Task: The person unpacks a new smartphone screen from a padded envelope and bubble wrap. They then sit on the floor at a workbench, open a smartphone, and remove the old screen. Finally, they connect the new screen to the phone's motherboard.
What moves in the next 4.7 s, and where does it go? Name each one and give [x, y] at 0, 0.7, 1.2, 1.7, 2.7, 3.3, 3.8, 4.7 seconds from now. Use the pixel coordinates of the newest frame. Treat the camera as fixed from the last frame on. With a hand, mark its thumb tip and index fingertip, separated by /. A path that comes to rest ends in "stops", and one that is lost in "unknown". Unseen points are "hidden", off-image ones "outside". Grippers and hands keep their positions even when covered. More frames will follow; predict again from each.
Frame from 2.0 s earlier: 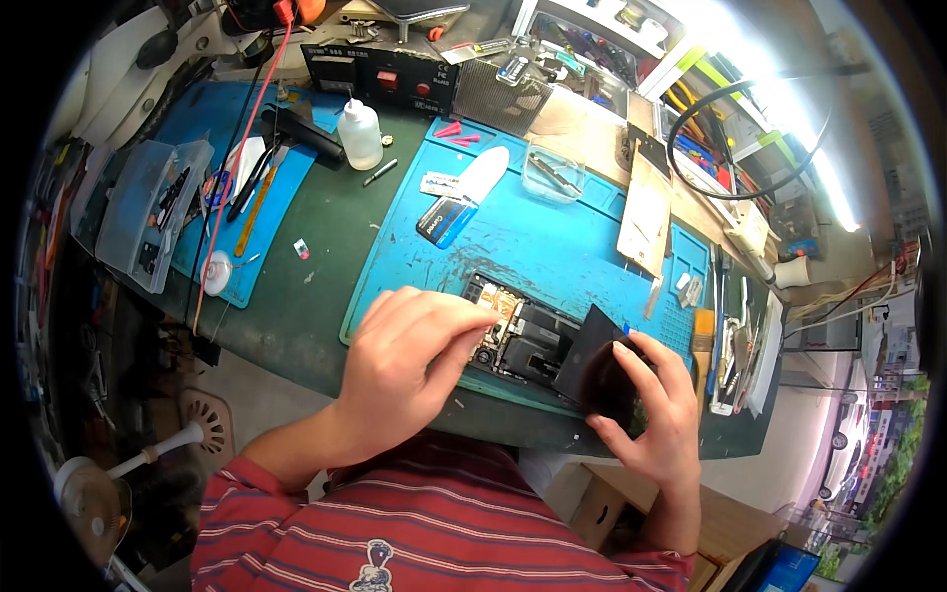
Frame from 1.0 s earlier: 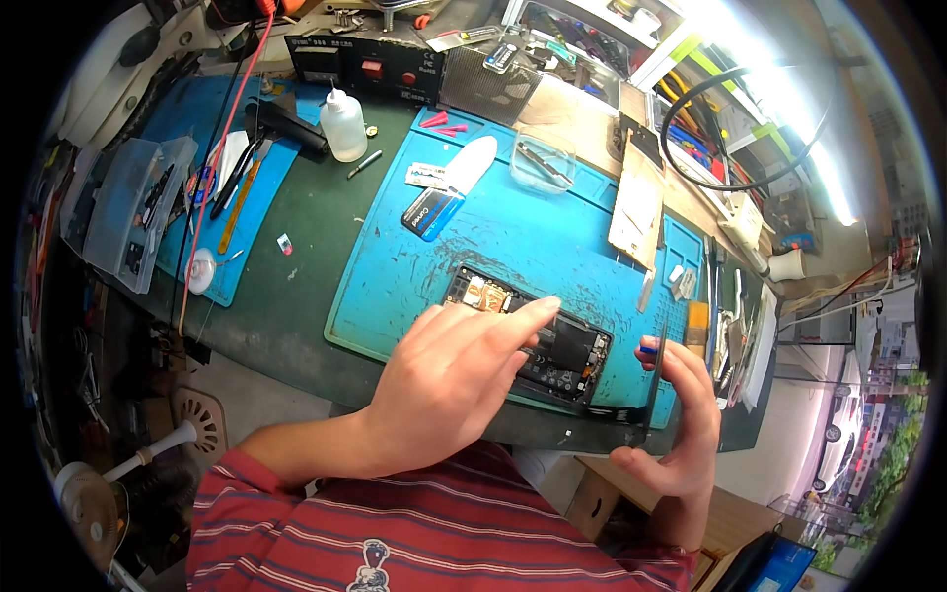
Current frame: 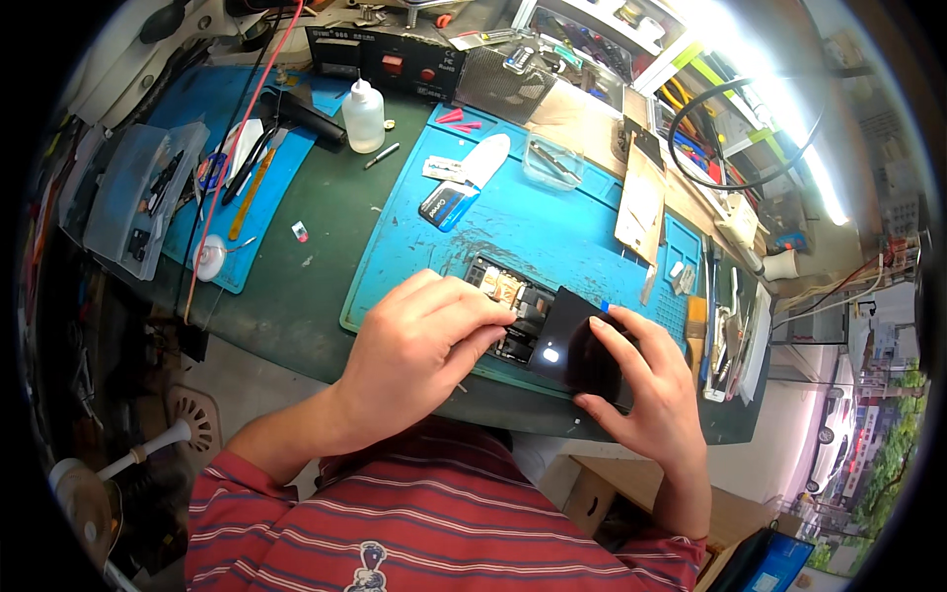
black smartphone screen with flex cable: [583, 349] [612, 339] stops
left hand: [491, 333]/[505, 315] [500, 348]/[509, 327] [493, 354]/[503, 327] [459, 372]/[486, 341] [454, 374]/[490, 344] stops
right hand: [590, 399]/[599, 324] [546, 389]/[549, 366] [538, 365]/[534, 338] [556, 377]/[538, 341] [548, 372]/[536, 346] stops

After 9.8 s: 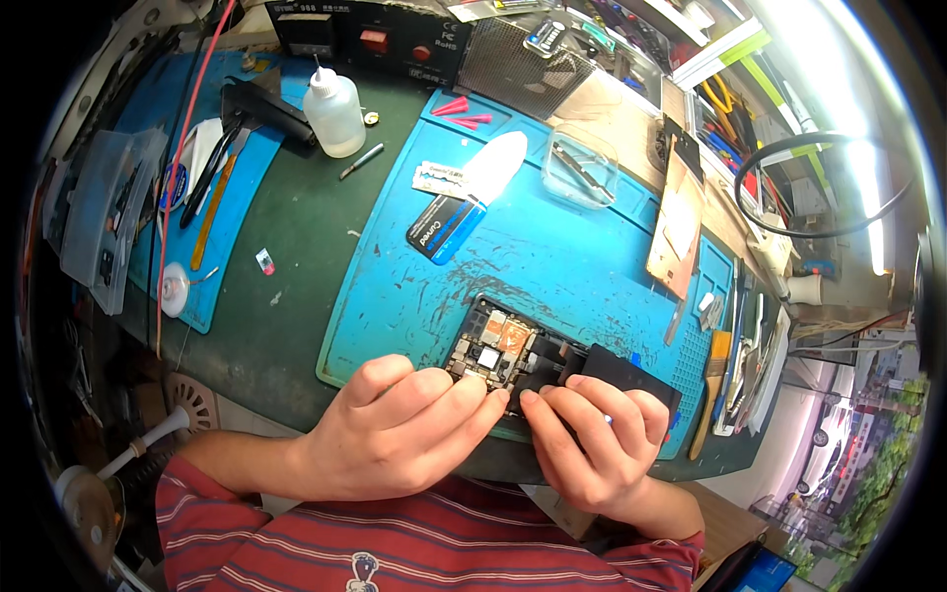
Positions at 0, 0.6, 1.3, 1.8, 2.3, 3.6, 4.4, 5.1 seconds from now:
left hand: [460, 422]/[484, 396] [457, 423]/[492, 390] [461, 421]/[484, 392] [457, 420]/[483, 390] [456, 408]/[491, 345] [464, 405]/[505, 359] [466, 403]/[502, 360] [457, 402]/[511, 367]
right hand: [551, 417]/[540, 395] [545, 420]/[529, 397] [542, 419]/[526, 395] [536, 417]/[533, 395] [520, 421]/[544, 372] [516, 421]/[541, 369] [516, 425]/[535, 372] [508, 450]/[537, 388]

